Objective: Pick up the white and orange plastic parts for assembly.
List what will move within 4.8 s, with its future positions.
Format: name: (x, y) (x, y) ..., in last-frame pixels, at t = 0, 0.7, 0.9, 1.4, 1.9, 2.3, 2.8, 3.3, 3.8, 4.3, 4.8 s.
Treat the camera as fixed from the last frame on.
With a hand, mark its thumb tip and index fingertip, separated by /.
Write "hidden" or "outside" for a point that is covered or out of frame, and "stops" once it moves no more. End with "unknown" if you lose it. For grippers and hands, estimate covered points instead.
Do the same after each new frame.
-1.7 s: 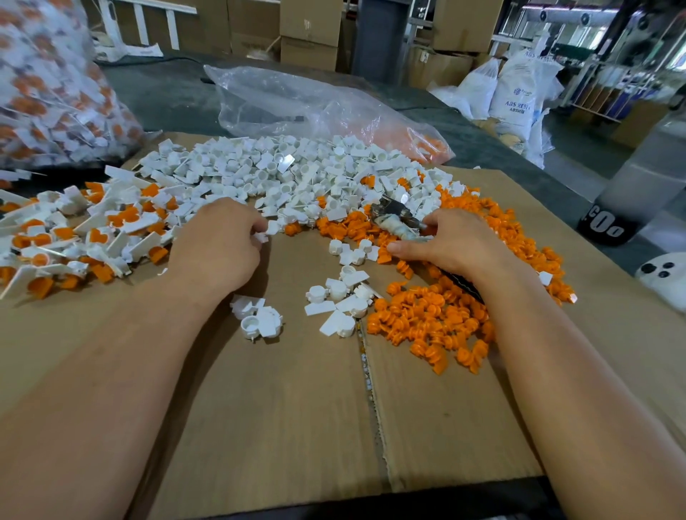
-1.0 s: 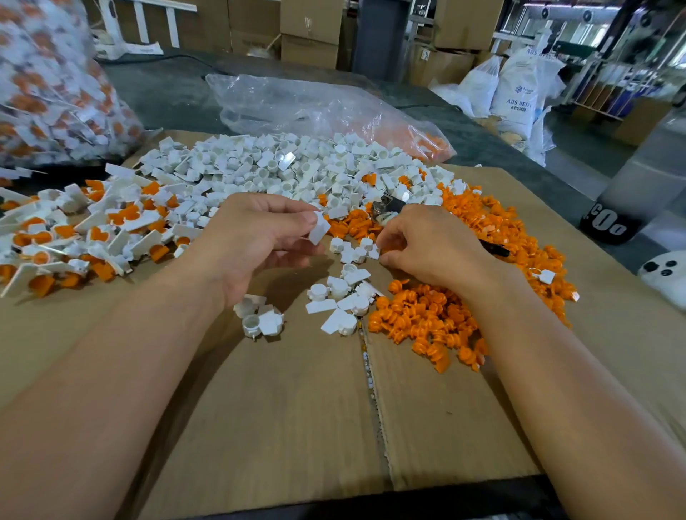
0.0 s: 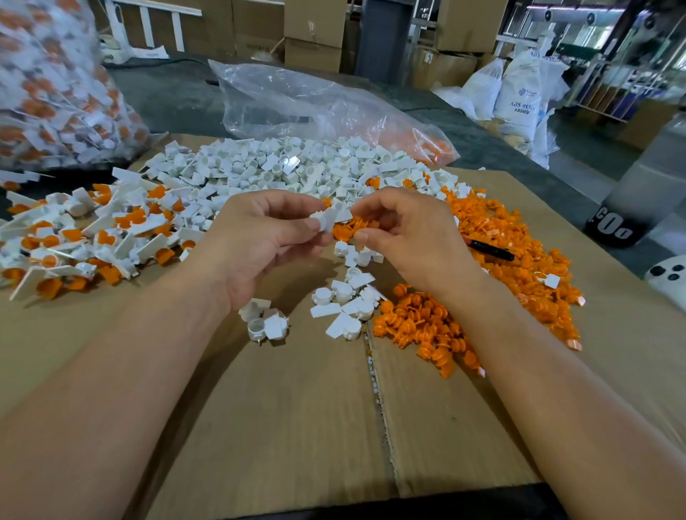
white plastic part with flat tab: (324, 220) (328, 227) (327, 227) (341, 236) (329, 219) (334, 224) (333, 229) (334, 230) (323, 220) (317, 213) (317, 221)
small orange plastic cap: (357, 224) (344, 223) (342, 223) (350, 220) (344, 219) (344, 221) (344, 229) (343, 230) (337, 223) (331, 222) (330, 225)
left hand: (319, 227)/(327, 210) (341, 261)/(341, 212) (343, 258)/(336, 215) (338, 253)/(351, 220) (334, 245)/(336, 206) (337, 241)/(341, 210) (341, 244)/(345, 213) (340, 242)/(348, 210) (331, 233)/(340, 205) (324, 228)/(336, 206) (328, 232)/(327, 216)
right hand: (351, 230)/(345, 209) (335, 231)/(331, 212) (332, 234)/(331, 214) (339, 232)/(341, 207) (348, 218)/(350, 202) (343, 216)/(350, 226) (340, 221)/(351, 238) (344, 222)/(357, 238) (332, 224)/(342, 236) (317, 243)/(335, 231) (326, 234)/(317, 196)

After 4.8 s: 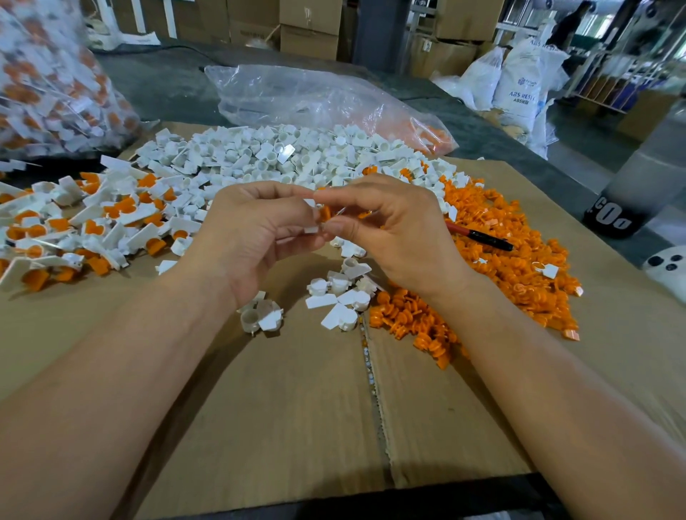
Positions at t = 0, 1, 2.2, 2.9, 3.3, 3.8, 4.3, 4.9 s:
left hand: (323, 220)/(322, 204) (319, 216)/(313, 192) (325, 219)/(317, 181) (323, 216)/(314, 184) (323, 218)/(315, 187) (330, 228)/(323, 212) (333, 225)/(321, 209) (330, 216)/(321, 214)
right hand: (321, 222)/(312, 183) (320, 229)/(311, 195) (320, 227)/(319, 195) (323, 228)/(317, 194) (319, 226)/(315, 192) (323, 229)/(315, 198) (322, 234)/(313, 193) (326, 231)/(323, 171)

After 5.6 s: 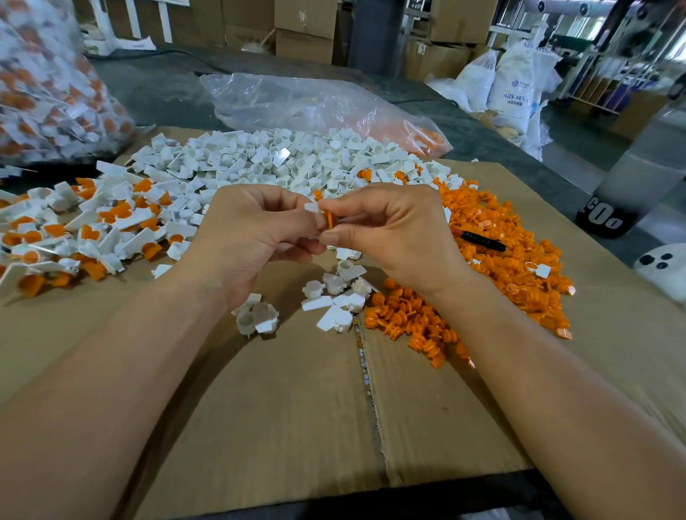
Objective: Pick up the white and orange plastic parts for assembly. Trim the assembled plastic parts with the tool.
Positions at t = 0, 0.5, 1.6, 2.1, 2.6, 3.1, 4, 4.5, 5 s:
cutting pliers with red and black handles and taped neck: (457, 232) (457, 232) (430, 174) (398, 189) (377, 194) (360, 207) (357, 215) (348, 222) (345, 225)
white plastic part with flat tab: (314, 209) (306, 202) (292, 197) (287, 192) (281, 175) (274, 163) (270, 169) (265, 176) (265, 178)
small orange plastic cap: (330, 219) (319, 210) (298, 190) (294, 186) (288, 170) (286, 164) (282, 168) (275, 173) (273, 175)
left hand: (324, 224)/(321, 222) (317, 215)/(306, 213) (298, 197)/(293, 197) (292, 195)/(287, 194) (289, 178)/(279, 176) (286, 168)/(274, 168) (285, 174)/(275, 171) (280, 182)/(267, 179) (279, 189)/(269, 183)
right hand: (323, 234)/(324, 180) (387, 193)/(397, 173) (431, 194)/(426, 164) (382, 199)/(391, 180) (356, 217)/(385, 230) (339, 230)/(379, 242) (331, 235)/(342, 237) (322, 240)/(352, 250) (321, 242)/(355, 250)

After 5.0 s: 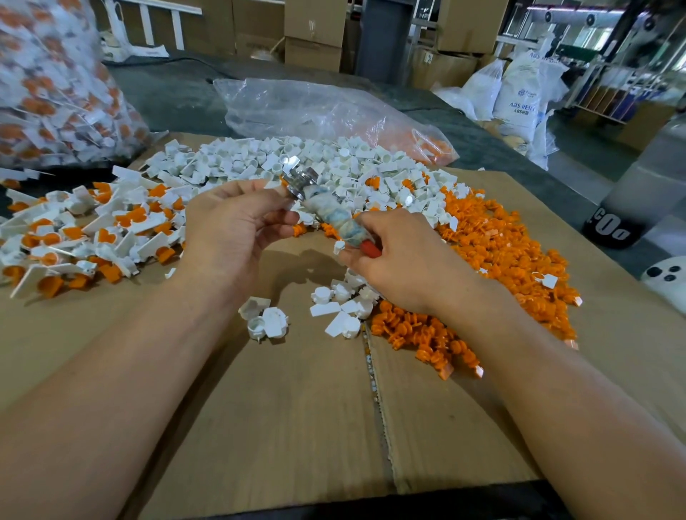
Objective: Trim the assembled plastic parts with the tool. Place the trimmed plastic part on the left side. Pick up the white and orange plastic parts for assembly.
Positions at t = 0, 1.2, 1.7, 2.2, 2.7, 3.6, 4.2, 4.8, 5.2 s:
cutting pliers with red and black handles and taped neck: (356, 235) (438, 222) (437, 224) (431, 227) (455, 226) stops
white plastic part with flat tab: hidden hidden (286, 226) (293, 231) (299, 242) (312, 265) (316, 251) (316, 225) (318, 225)
left hand: (290, 197)/(281, 191) (177, 166)/(185, 160) (297, 213)/(304, 184) (292, 218)/(310, 212) (327, 257)/(318, 231) (332, 230)/(337, 215) (317, 247)/(319, 248) (347, 243)/(324, 228) (343, 226)/(340, 208)
right hand: (330, 249)/(364, 258) (415, 231)/(448, 225) (412, 227)/(447, 225) (409, 230)/(448, 213) (396, 211)/(389, 193) (362, 226)/(355, 213) (359, 227)/(346, 206) (328, 253)/(334, 239) (329, 255)/(323, 239)

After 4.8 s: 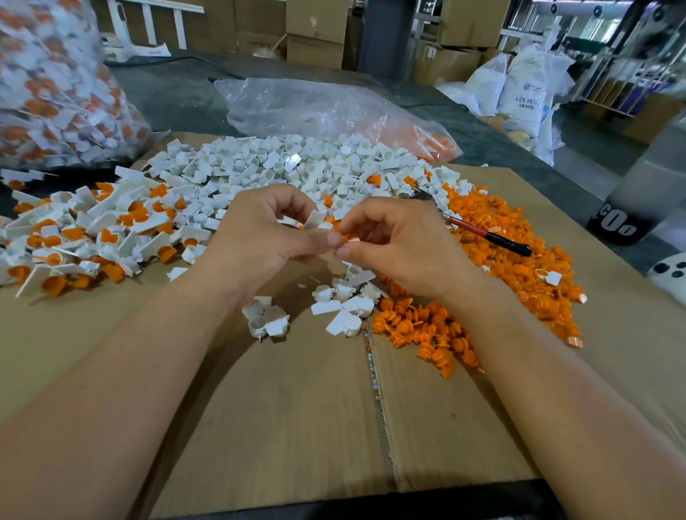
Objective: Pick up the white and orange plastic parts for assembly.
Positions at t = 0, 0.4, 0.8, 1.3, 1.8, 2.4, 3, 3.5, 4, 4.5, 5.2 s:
white plastic part with flat tab: (316, 222) (318, 222) (324, 225) (331, 225) (322, 217) (325, 221) (322, 211) (327, 219) (321, 214) (322, 216) (300, 226)
small orange plastic cap: (343, 240) (341, 241) (345, 224) (346, 228) (339, 222) (337, 226) (336, 218) (341, 229) (337, 221) (338, 223) (310, 238)
left hand: (348, 240)/(325, 225) (343, 223)/(341, 205) (341, 244)/(340, 211) (336, 242)/(343, 217) (329, 229)/(337, 208) (329, 234)/(340, 215) (332, 225)/(332, 211) (337, 231)/(336, 224) (332, 230)/(332, 223) (332, 234)/(333, 226) (303, 231)/(306, 229)
right hand: (329, 250)/(335, 236) (330, 252)/(324, 237) (339, 228)/(342, 215) (340, 231)/(336, 223) (333, 232)/(336, 211) (327, 238)/(331, 217) (330, 237)/(327, 204) (340, 227)/(333, 214) (327, 236)/(322, 183) (328, 235)/(324, 190) (338, 238)/(334, 225)

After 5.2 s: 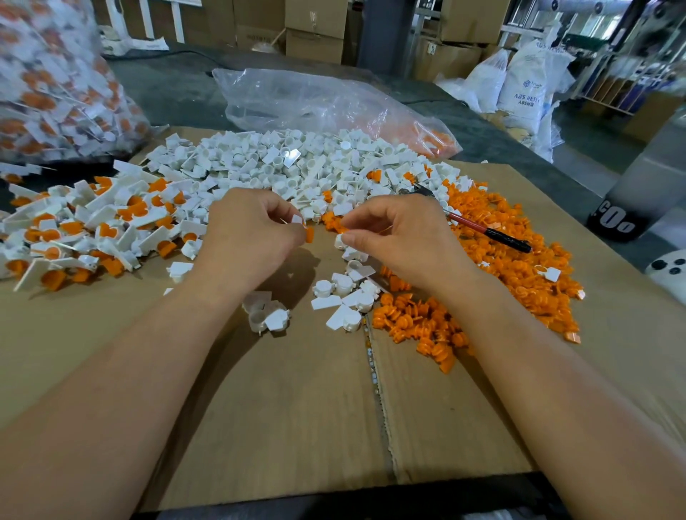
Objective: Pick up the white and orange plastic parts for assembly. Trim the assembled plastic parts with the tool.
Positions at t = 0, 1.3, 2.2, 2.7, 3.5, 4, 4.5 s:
cutting pliers with red and black handles and taped neck: (456, 218) (456, 218) (444, 202) (391, 208) (365, 221) (421, 204) (457, 222)
white plastic part with flat tab: (298, 222) (322, 215) (309, 204) (277, 171) (274, 180) (174, 144) hidden
small orange plastic cap: (309, 234) (336, 222) (324, 210) (293, 168) (288, 178) (183, 142) hidden
left hand: (302, 227)/(304, 225) (336, 232)/(332, 223) (320, 215)/(318, 208) (293, 171)/(288, 170) (288, 190)/(288, 184) (191, 148)/(206, 160) (167, 176)/(176, 174)
right hand: (336, 234)/(333, 221) (327, 238)/(320, 195) (445, 220)/(462, 187) (373, 207)/(384, 196) (346, 228)/(360, 225) (397, 210)/(421, 198) (429, 228)/(467, 224)

